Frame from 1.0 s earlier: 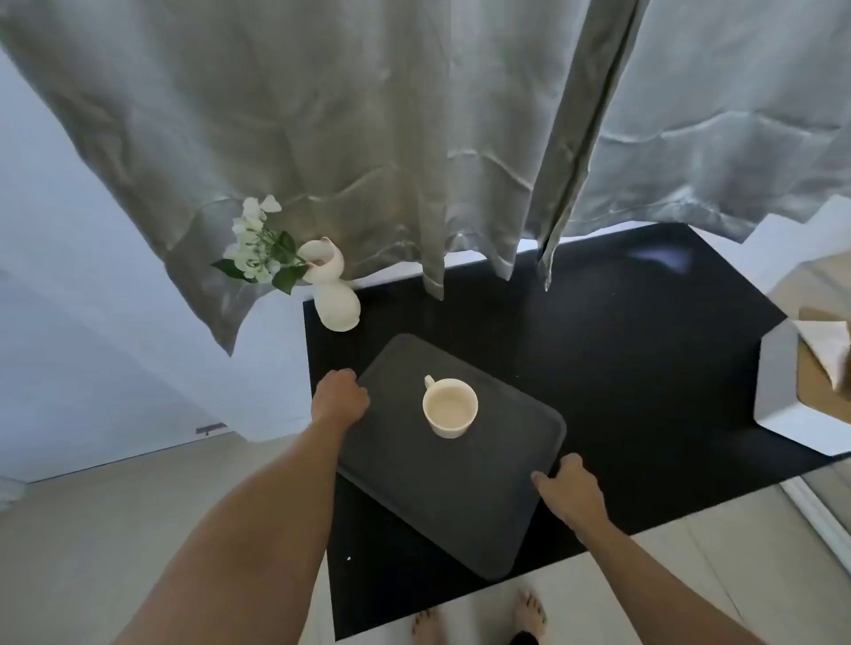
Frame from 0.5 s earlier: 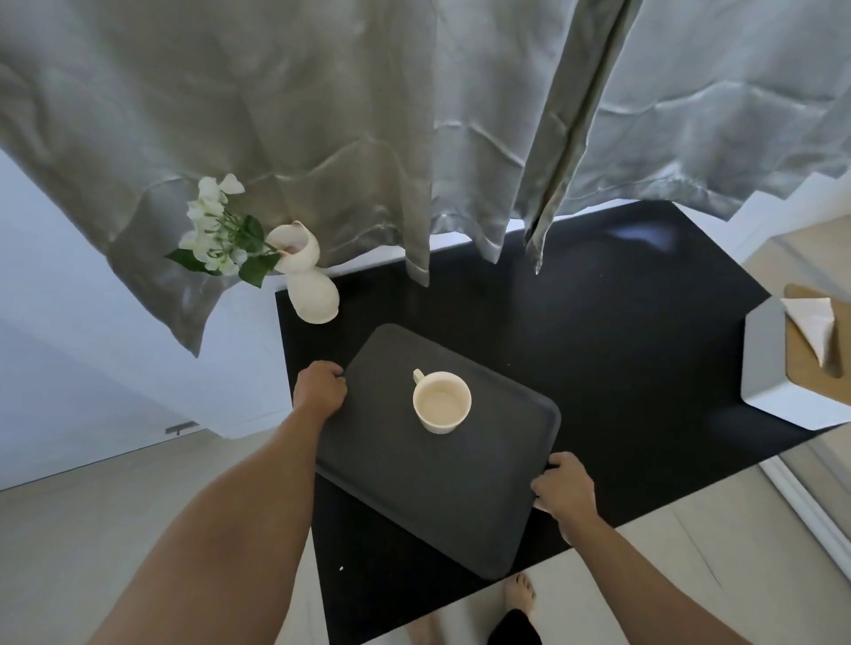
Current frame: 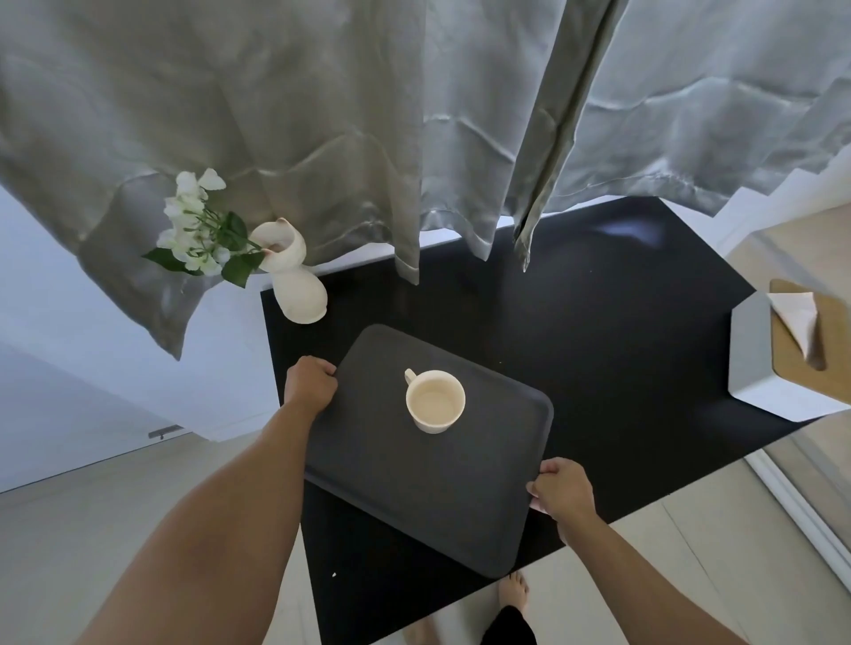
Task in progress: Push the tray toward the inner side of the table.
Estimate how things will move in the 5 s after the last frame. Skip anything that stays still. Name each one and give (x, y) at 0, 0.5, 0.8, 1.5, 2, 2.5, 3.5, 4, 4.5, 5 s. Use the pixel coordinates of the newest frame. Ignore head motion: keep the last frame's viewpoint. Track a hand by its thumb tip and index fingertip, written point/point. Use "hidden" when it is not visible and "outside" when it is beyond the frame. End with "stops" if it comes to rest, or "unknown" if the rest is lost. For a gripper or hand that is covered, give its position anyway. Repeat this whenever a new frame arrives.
dark gray tray: (428, 446) (446, 412) (460, 384) (472, 340) (458, 312) (453, 300) stops
cream cup: (435, 402) (446, 366) (454, 341) (458, 309) (442, 285) (438, 275) stops
left hand: (327, 381)/(337, 374) (323, 383)/(338, 375) (335, 379)/(348, 369) (368, 360)/(363, 353) (357, 335)/(353, 327) (355, 327)/(360, 319) (354, 318)/(356, 312) (377, 304)/(369, 299) (478, 297)/(463, 295) (676, 334)/(630, 329)
right hand: (534, 494)/(527, 480) (563, 420)/(557, 404) (570, 374)/(561, 362) (554, 313)/(544, 309) (534, 287)/(526, 282) (525, 277)/(515, 274) (524, 277)/(514, 273) (531, 260)/(530, 248) (598, 263)/(594, 252) (777, 265)/(770, 252)

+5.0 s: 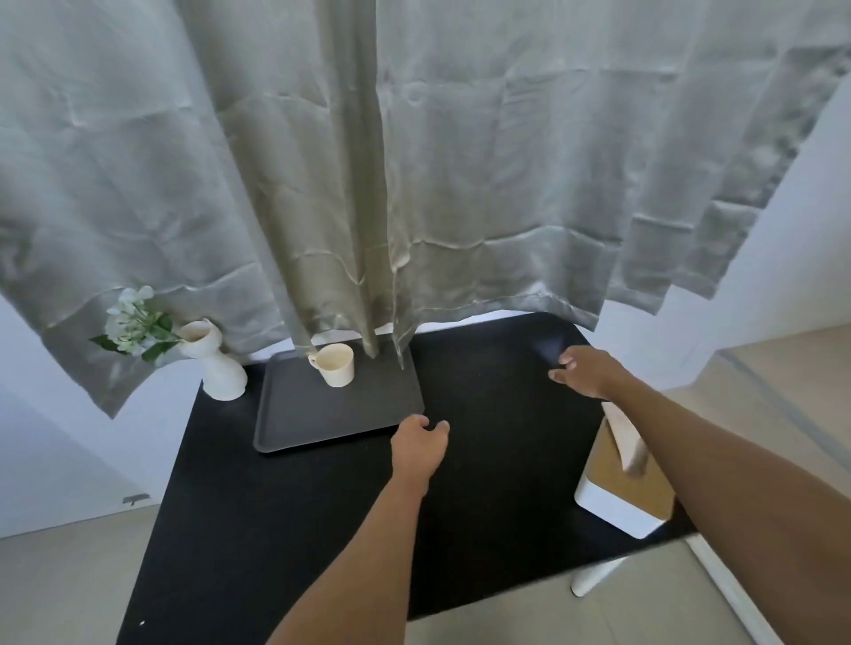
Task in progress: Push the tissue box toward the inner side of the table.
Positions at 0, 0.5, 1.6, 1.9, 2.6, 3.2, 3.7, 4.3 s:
white tissue box with wooden lid: (628, 472) (628, 472) (614, 455) (585, 434) (502, 375) (477, 351) (467, 334) (462, 328)
left hand: (446, 422)/(425, 417) (584, 465)/(543, 461) (619, 483)/(569, 473) (577, 458)/(534, 444) (466, 380)/(467, 357) (436, 342)/(439, 331) (436, 323)/(439, 313) (431, 316)/(427, 309)
right hand: (550, 371)/(563, 361) (643, 388)/(650, 382) (656, 408)/(647, 401) (640, 395)/(629, 384) (553, 359)/(546, 346) (519, 337)/(519, 323) (504, 318)/(504, 308) (499, 312)/(498, 302)

